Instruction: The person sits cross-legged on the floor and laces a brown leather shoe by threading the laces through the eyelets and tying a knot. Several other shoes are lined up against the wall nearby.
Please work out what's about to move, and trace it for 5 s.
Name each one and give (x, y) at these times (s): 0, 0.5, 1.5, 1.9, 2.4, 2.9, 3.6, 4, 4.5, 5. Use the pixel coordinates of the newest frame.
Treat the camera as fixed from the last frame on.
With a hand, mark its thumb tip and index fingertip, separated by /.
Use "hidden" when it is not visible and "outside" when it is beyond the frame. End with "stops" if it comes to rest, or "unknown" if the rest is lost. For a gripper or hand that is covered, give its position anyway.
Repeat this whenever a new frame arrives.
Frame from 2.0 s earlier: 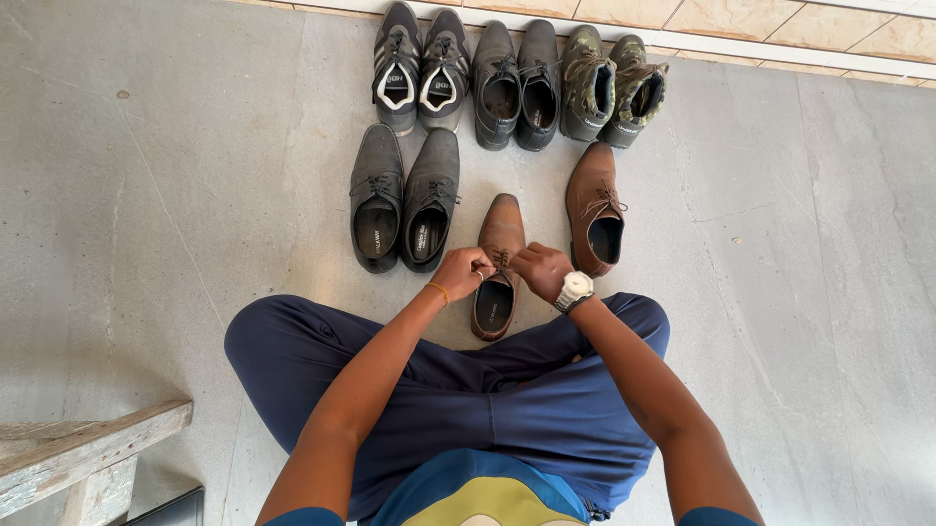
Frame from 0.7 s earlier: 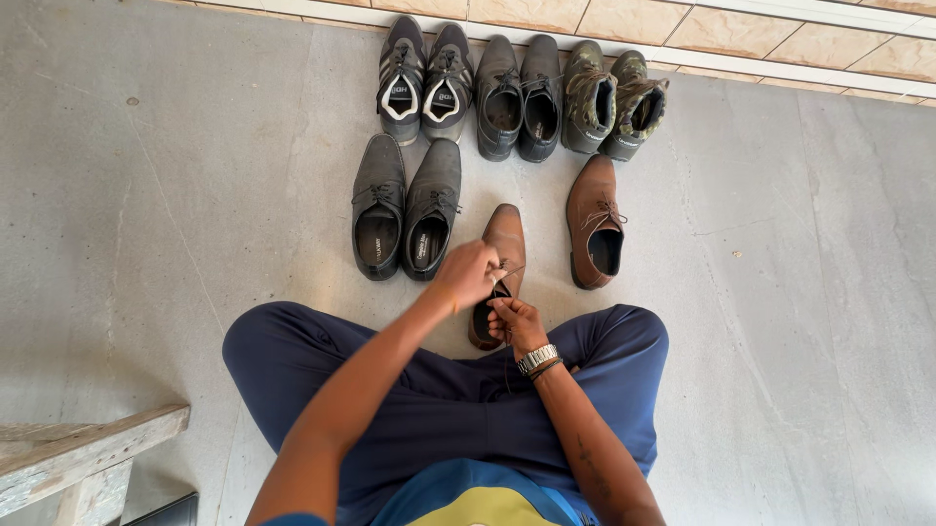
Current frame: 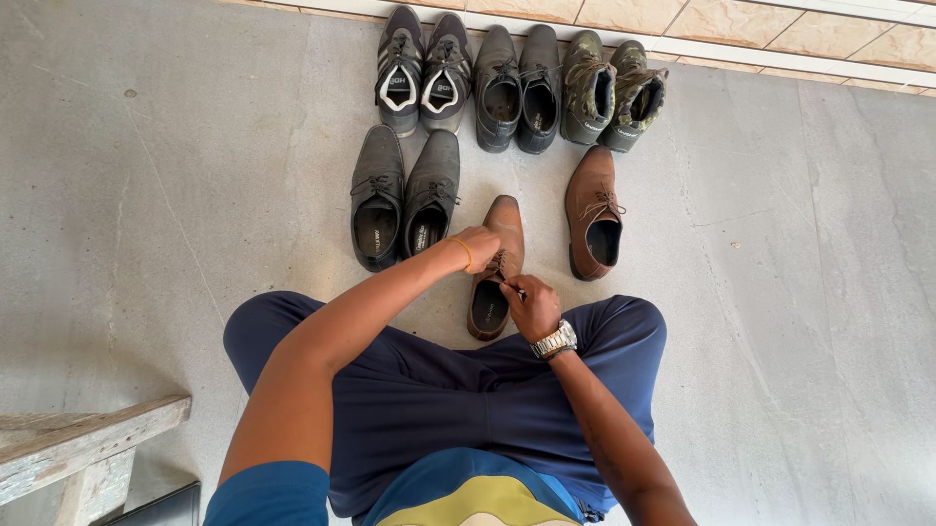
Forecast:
left hand: (481, 259)/(480, 260) (492, 262)/(495, 270) (485, 272)/(498, 255) (494, 269)/(492, 268) (494, 258)/(492, 262) (495, 258)/(494, 260) (496, 260)/(496, 262) (496, 263)/(494, 263) (494, 263)/(493, 265) (490, 260)/(484, 262)
right hand: (503, 284)/(508, 283) (504, 256)/(505, 255) (502, 258)/(501, 256) (523, 249)/(522, 239) (504, 275)/(511, 270) (498, 262)/(504, 259) (503, 267)/(509, 265) (514, 267)/(520, 266) (521, 261)/(524, 262) (526, 262)/(528, 264)

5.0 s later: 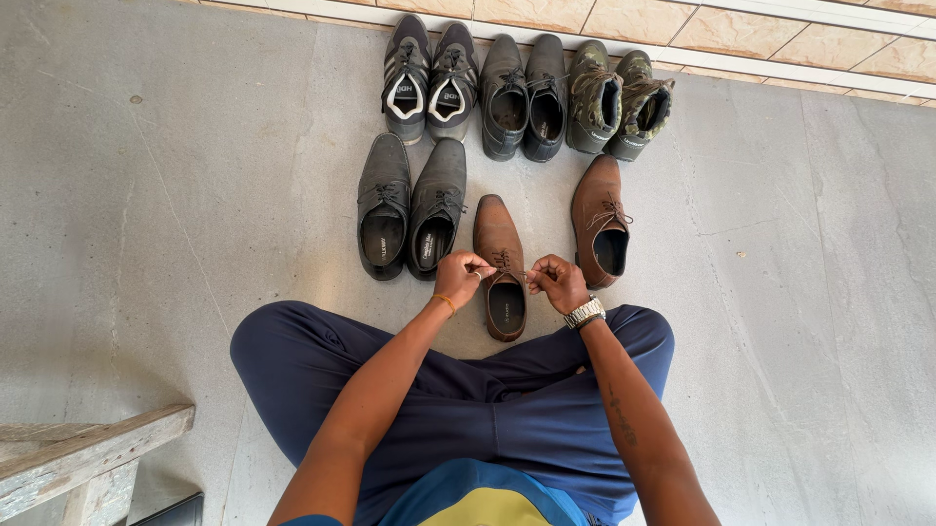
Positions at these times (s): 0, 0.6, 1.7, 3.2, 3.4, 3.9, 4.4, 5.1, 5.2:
brown leather shoe: (500, 266) (499, 268) (498, 264) (509, 225) (512, 224) (514, 221) (520, 223) (564, 215) (565, 213)
brown leather shoe: (601, 222) (601, 222) (601, 222) (564, 221) (561, 222) (558, 223) (566, 222) (611, 213) (612, 210)
dark gray dress shoe: (383, 206) (383, 206) (383, 206) (383, 206) (383, 206) (383, 206) (383, 206) (423, 208) (423, 204)
dark gray dress shoe: (436, 209) (436, 209) (436, 209) (436, 209) (436, 209) (436, 209) (439, 208) (475, 210) (476, 206)
left hand: (494, 270)/(488, 272) (495, 272)/(493, 268) (493, 270)/(487, 272) (508, 265)/(480, 215) (506, 267)/(497, 216) (507, 259)/(499, 211) (426, 243)/(409, 195) (464, 244)/(448, 209) (469, 240)/(450, 204)
right hand: (530, 272)/(533, 274) (527, 267)/(530, 263) (507, 277)/(505, 262) (553, 253)/(562, 251) (567, 240)/(592, 220) (577, 248)/(583, 231) (540, 251)/(550, 250) (587, 240)/(597, 242) (583, 240)/(597, 245)

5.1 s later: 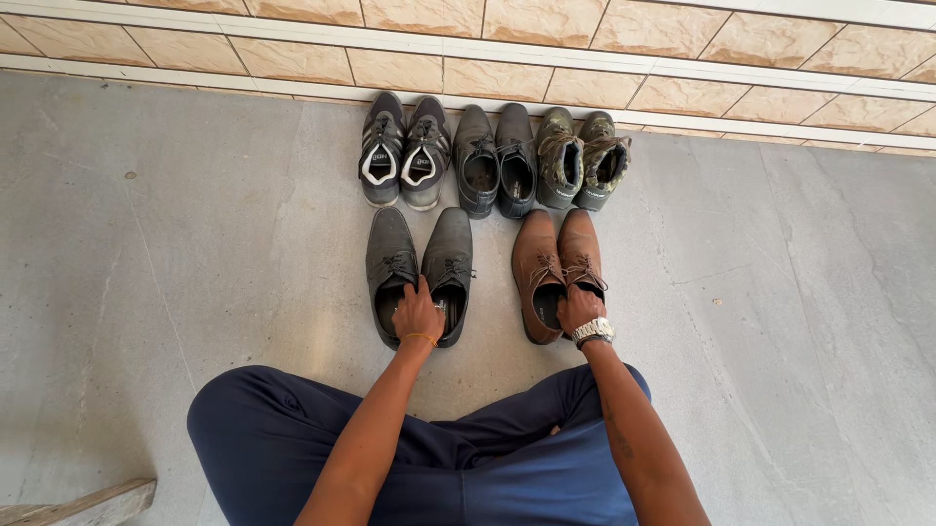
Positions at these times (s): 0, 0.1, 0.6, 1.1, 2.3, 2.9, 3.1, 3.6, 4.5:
dark gray dress shoe: (392, 276) (391, 272) (396, 279) (396, 279) (414, 276) (411, 276) (411, 274) (413, 276) (424, 267)
left hand: (435, 309)/(418, 275) (439, 305)/(419, 270) (419, 209)/(398, 168) (414, 211)/(387, 168) (398, 303)/(388, 271) (389, 296)/(385, 271) (388, 294)/(386, 270) (410, 294)/(392, 256) (470, 318)/(443, 272)
right hand: (561, 298)/(572, 300) (556, 298)/(571, 303) (566, 199)/(593, 168) (570, 203)/(602, 174) (585, 298)/(609, 275) (592, 304)/(600, 275) (592, 304)/(601, 276) (587, 306)/(603, 275) (552, 306)/(586, 273)

